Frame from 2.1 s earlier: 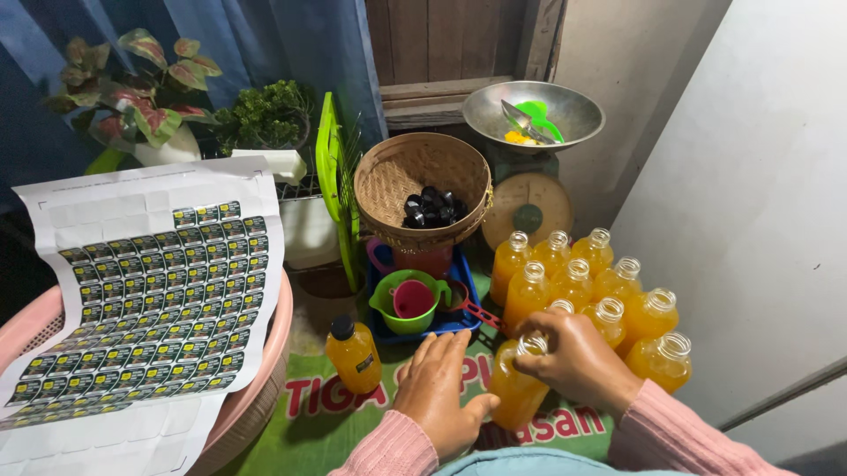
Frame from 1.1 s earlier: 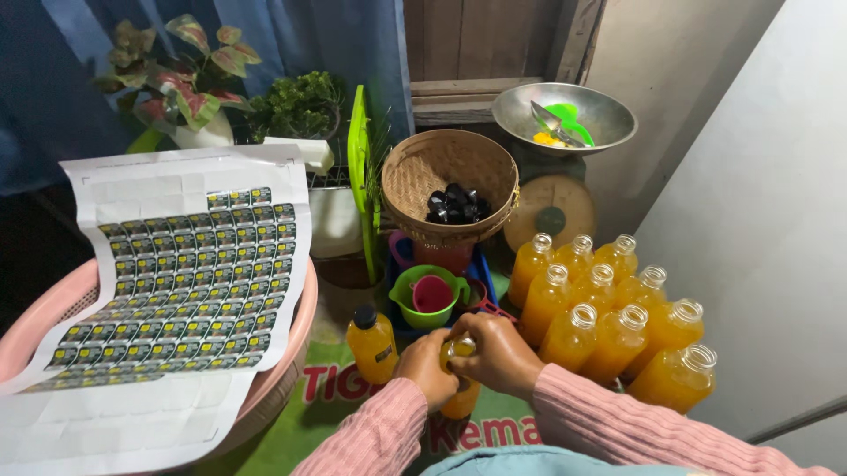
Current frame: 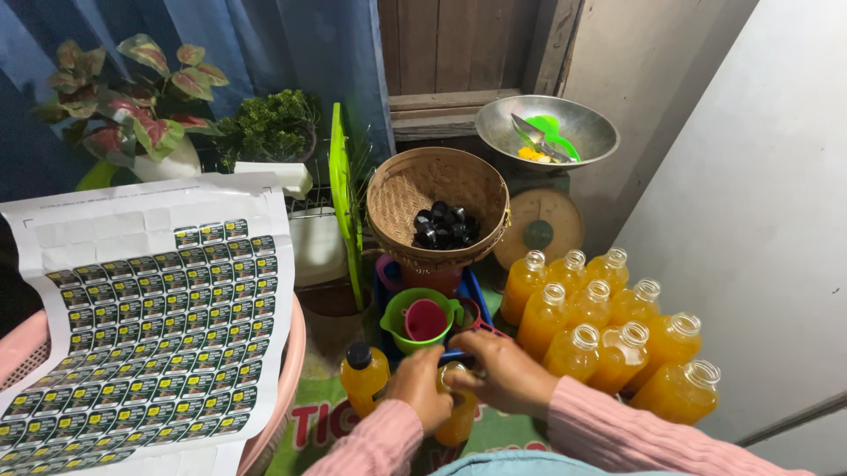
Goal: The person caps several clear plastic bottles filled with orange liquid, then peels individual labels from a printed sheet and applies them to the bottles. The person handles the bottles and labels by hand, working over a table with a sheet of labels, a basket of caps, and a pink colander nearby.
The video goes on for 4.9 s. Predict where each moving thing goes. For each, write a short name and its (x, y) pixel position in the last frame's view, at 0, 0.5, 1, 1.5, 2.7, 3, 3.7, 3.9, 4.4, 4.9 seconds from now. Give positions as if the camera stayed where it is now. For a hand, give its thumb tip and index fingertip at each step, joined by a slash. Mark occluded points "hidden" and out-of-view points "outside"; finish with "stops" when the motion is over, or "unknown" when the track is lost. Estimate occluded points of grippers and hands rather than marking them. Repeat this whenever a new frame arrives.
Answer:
black plastic bottle cap: hidden hidden hidden hidden (437, 202) (450, 237) (465, 326) (470, 338) (458, 361) (460, 363)
left hand: (446, 390)/(438, 343) (436, 248)/(411, 189) (420, 226)/(403, 183) (430, 243)/(410, 208) (444, 221)/(426, 198) (461, 249)/(448, 230) (466, 351)/(461, 299) (471, 380)/(451, 320) (465, 400)/(449, 358) (468, 402)/(447, 358)
right hand: (450, 376)/(453, 340) (452, 238)/(456, 191) (451, 217)/(453, 185) (444, 230)/(435, 233) (455, 199)/(442, 189) (472, 241)/(456, 227) (464, 339)/(469, 324) (463, 351)/(463, 324) (459, 375)/(447, 352) (462, 379)/(450, 356)

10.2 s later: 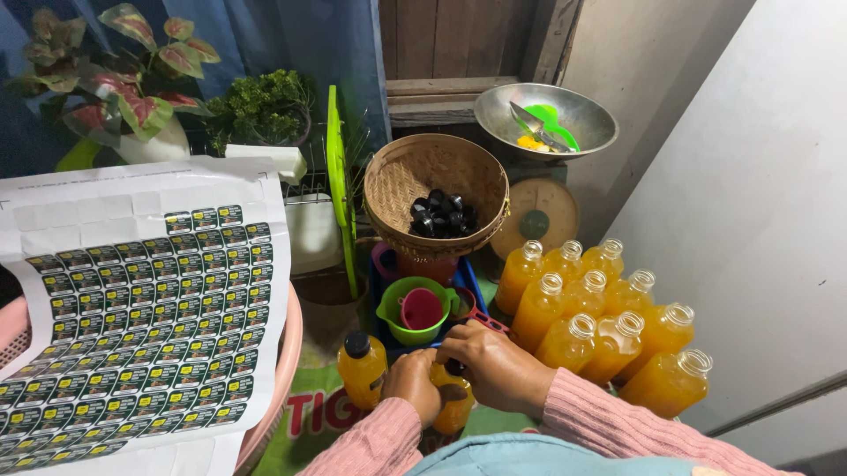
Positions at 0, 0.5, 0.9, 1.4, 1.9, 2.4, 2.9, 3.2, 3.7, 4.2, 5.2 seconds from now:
left hand: (461, 395)/(445, 360) (463, 397)/(444, 358) (463, 398)/(448, 366) (466, 398)/(448, 360) (464, 398)/(446, 361) (459, 394)/(450, 361) (462, 397)/(445, 360) (463, 396)/(448, 358) (461, 395)/(449, 362) (455, 391)/(449, 358) (425, 380)/(421, 352)
right hand: (460, 380)/(436, 358) (469, 375)/(441, 358) (473, 373)/(444, 359) (467, 376)/(438, 360) (464, 380)/(442, 359) (451, 358)/(474, 362) (463, 392)/(447, 350) (460, 382)/(452, 353) (456, 379)/(460, 356) stops

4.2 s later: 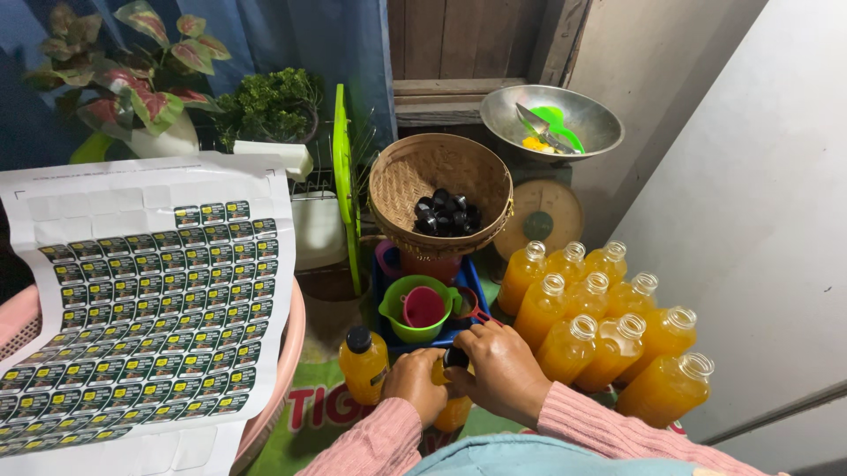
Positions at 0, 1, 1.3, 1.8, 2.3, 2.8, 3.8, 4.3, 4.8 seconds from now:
left hand: (454, 388)/(449, 355) (424, 376)/(421, 348) (379, 354)/(376, 321) (428, 383)/(419, 341) (462, 396)/(444, 353) stops
right hand: (453, 375)/(461, 352) (450, 378)/(457, 350) (448, 382)/(455, 353) (441, 371)/(456, 350) (456, 378)/(450, 358) (449, 372)/(454, 348) (445, 366)/(460, 349) (449, 371)/(458, 350) (456, 375)/(438, 354)

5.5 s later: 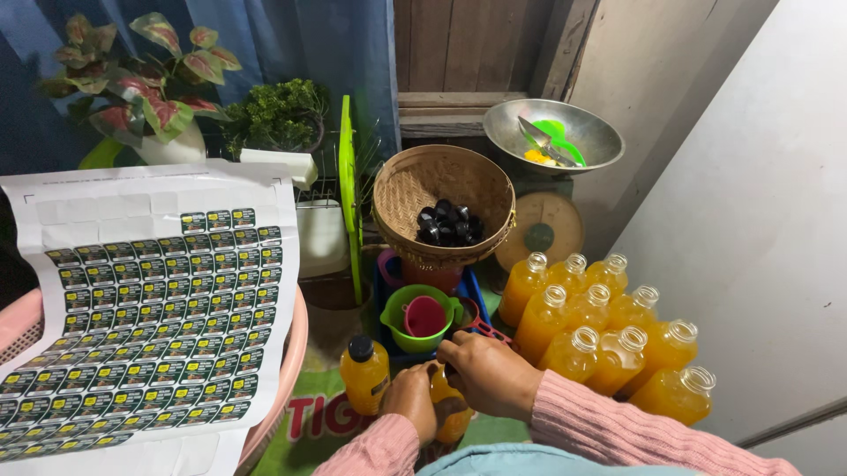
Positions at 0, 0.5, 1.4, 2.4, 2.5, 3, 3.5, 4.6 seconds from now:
black plastic bottle cap: (451, 368) (455, 365) (453, 370) (451, 368) (451, 368) (451, 366) (450, 372) (470, 320)
right hand: (453, 384)/(445, 362) (438, 378)/(464, 360) (450, 390)/(453, 363) (449, 378)/(459, 368) (455, 383)/(454, 369) (444, 385)/(455, 357) (464, 384)/(441, 367) (471, 335)/(454, 321)

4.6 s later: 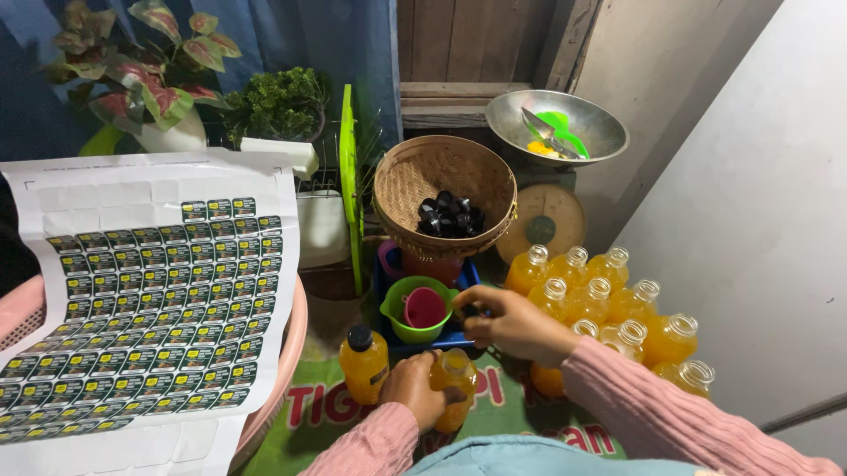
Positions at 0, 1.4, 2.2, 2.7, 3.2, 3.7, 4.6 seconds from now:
unlabelled clear bottle of orange liquid: (453, 391) (419, 375) (426, 370) (434, 364) (437, 372) stops
black plastic bottle cap: (472, 311) (500, 353) (441, 333) (432, 337) (434, 344) stops
left hand: (461, 398)/(439, 354) (433, 385)/(411, 334) (440, 387)/(424, 333) (448, 383)/(428, 332) (452, 389)/(431, 329) (453, 391)/(434, 334) (453, 390)/(436, 340)
right hand: (472, 326)/(456, 312) (508, 338)/(492, 338) (441, 351)/(431, 325) (442, 352)/(416, 329) (444, 350)/(412, 338) (445, 353)/(409, 343) (438, 362)/(420, 333)

